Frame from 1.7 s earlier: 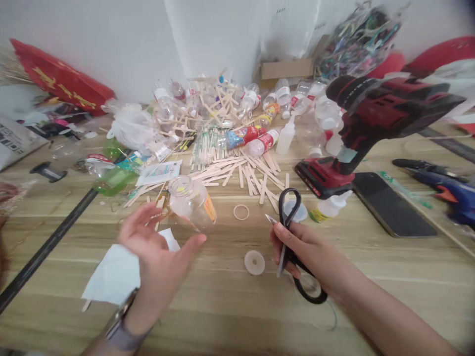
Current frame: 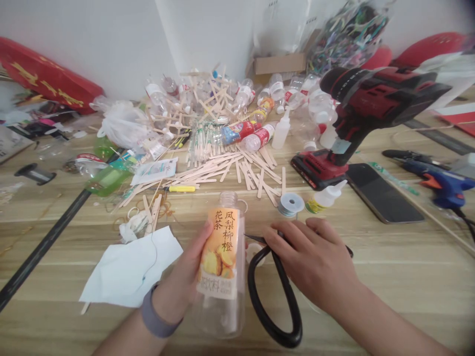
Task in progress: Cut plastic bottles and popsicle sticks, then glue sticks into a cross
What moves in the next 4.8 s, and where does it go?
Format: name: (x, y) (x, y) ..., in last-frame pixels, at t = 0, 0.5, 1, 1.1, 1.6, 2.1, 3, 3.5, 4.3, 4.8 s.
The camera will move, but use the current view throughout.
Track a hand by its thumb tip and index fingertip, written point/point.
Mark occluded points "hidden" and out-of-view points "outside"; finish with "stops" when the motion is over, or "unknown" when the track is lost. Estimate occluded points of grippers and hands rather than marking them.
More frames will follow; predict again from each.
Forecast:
clear plastic bottle with orange label: (220, 265) (225, 265) (223, 266) (223, 266) (225, 259) (223, 269) (225, 268) (224, 267) (237, 232) (234, 231)
black-handled scissors: (276, 259) (274, 254) (272, 240) (272, 240) (274, 250) (276, 245) (273, 247) (273, 246) (293, 243) (282, 259)
left hand: (217, 222)/(238, 240) (228, 230)/(235, 224) (235, 238)/(234, 219) (234, 238)/(233, 218) (236, 258)/(228, 211) (231, 231)/(238, 222) (237, 248)/(237, 221) (234, 241)/(236, 219) (202, 243)/(219, 199) (225, 234)/(246, 235)
right hand: (287, 235)/(266, 235) (277, 234)/(266, 237) (262, 242)/(258, 242) (259, 243)/(255, 239) (250, 249)/(276, 283) (270, 241)/(266, 255) (258, 250)/(272, 275) (255, 250)/(270, 276) (273, 242)/(273, 260) (292, 234)/(273, 236)

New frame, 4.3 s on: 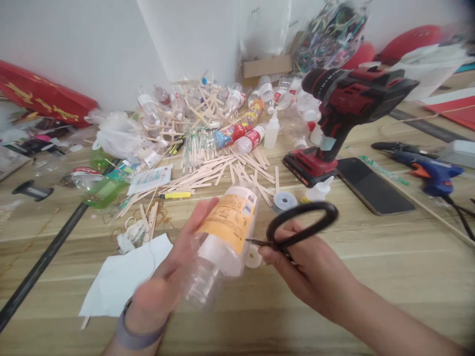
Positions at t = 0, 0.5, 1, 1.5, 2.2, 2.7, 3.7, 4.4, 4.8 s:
black-handled scissors: (284, 242) (274, 258) (279, 254) (276, 240) (274, 245) (273, 242) stops
left hand: (188, 249)/(210, 203) (216, 237)/(238, 237) (217, 229)/(245, 243) (229, 253)/(239, 234) (233, 273)/(241, 232) (228, 251)/(236, 221) (228, 244)/(235, 221) (224, 240)/(230, 218) (229, 249)/(225, 210)
right hand: (264, 242)/(265, 260) (282, 233)/(266, 236) (280, 227)/(264, 227) (261, 237)/(261, 248) (249, 246)/(268, 273) (256, 243)/(266, 260) (256, 242)/(267, 263) (256, 243)/(263, 256) (252, 241)/(264, 259)

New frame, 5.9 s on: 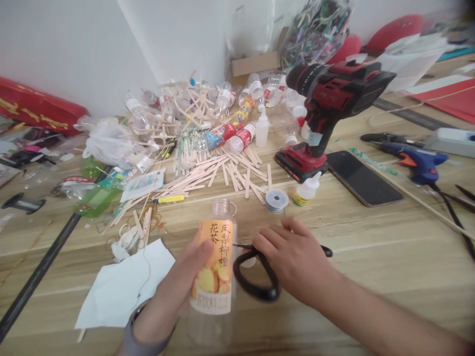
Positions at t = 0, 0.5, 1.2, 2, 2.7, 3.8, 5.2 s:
clear plastic bottle with orange label: (213, 272) (215, 264) (216, 269) (217, 258) (216, 273) (211, 270) (217, 263)
black-handled scissors: (263, 260) (263, 248) (263, 247) (264, 257) (262, 244) (265, 240) (262, 253)
left hand: (215, 237)/(227, 228) (220, 255)/(226, 224) (218, 246)/(226, 228) (223, 252)/(222, 221) (211, 238)/(226, 241) (201, 238)/(221, 235) (235, 290)/(224, 242)
right hand: (258, 239)/(259, 254) (239, 253)/(262, 282) (241, 251)/(262, 279) (235, 242)/(253, 270) (240, 247)/(256, 271) (238, 238)/(260, 259) (233, 245)/(256, 274)

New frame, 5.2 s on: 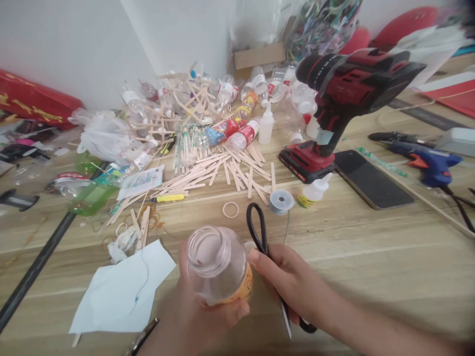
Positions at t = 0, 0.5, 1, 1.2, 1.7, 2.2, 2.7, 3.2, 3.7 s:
clear plastic bottle with orange label: (220, 269) (221, 274) (206, 302) (209, 308) (207, 318) (207, 318) (205, 320) (204, 326) (204, 307)
black-handled scissors: (268, 259) (276, 274) (274, 239) (277, 243) (266, 249) (265, 250) (263, 252) (264, 258) (274, 249)
left hand: (239, 299)/(226, 246) (235, 292)/(215, 230) (212, 238)/(250, 282) (216, 242)/(251, 273) (223, 250)/(254, 283) (219, 251)/(251, 282) (221, 252)/(253, 285) (224, 256)/(254, 296) (212, 238)/(242, 276)
right hand: (238, 250)/(261, 281) (254, 247)/(283, 289) (250, 260)/(257, 256) (252, 274)/(260, 246) (246, 285)/(261, 256) (252, 302)/(262, 259) (253, 302)/(259, 263) (251, 307)/(256, 270) (259, 297)/(263, 266)

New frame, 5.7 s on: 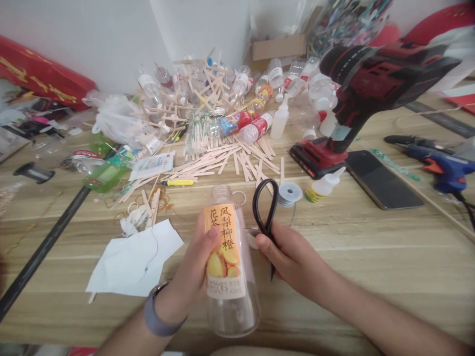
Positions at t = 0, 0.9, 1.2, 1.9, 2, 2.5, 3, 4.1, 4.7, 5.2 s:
clear plastic bottle with orange label: (229, 259) (226, 254) (227, 254) (229, 253) (228, 256) (230, 257) (232, 256) (235, 249) (231, 248) (225, 241)
black-handled scissors: (267, 230) (281, 249) (283, 236) (275, 234) (280, 230) (272, 234) (270, 234) (271, 234) (270, 241) (271, 239)
left hand: (226, 222)/(225, 206) (240, 270)/(208, 207) unknown
right hand: (252, 232)/(250, 242) (256, 242)/(264, 265) (262, 235)/(274, 256) (258, 245)/(271, 240) (260, 242)/(273, 241) (256, 249)/(262, 245) (256, 252)/(255, 244) (259, 251)/(240, 231) (255, 253)/(251, 263) (257, 244)/(262, 264)

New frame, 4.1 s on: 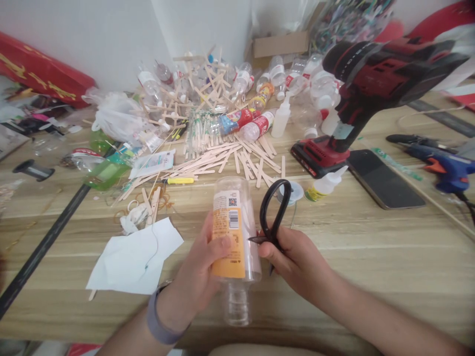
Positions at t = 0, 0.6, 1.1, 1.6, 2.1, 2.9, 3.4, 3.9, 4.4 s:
clear plastic bottle with orange label: (235, 247) (232, 246) (226, 240) (234, 245) (235, 248) (231, 243) stops
black-handled scissors: (272, 232) (271, 240) (272, 238) (270, 236) (269, 240) (279, 227) (280, 234) (274, 248) (270, 236)
left hand: (236, 236)/(238, 215) (241, 245)/(230, 214) (235, 241)/(234, 223) (233, 237)/(235, 224) (238, 235)/(242, 222) (224, 218)/(235, 217) (224, 215)/(229, 212) (226, 223)/(227, 210) (233, 230)/(224, 197)
right hand: (261, 249)/(241, 229) (256, 252)/(251, 262) (258, 242)/(262, 263) (254, 240)/(264, 260) (253, 247)/(263, 263) (269, 229)/(261, 233) (273, 224)/(276, 236) (280, 223)/(275, 238) (257, 244)/(271, 256)

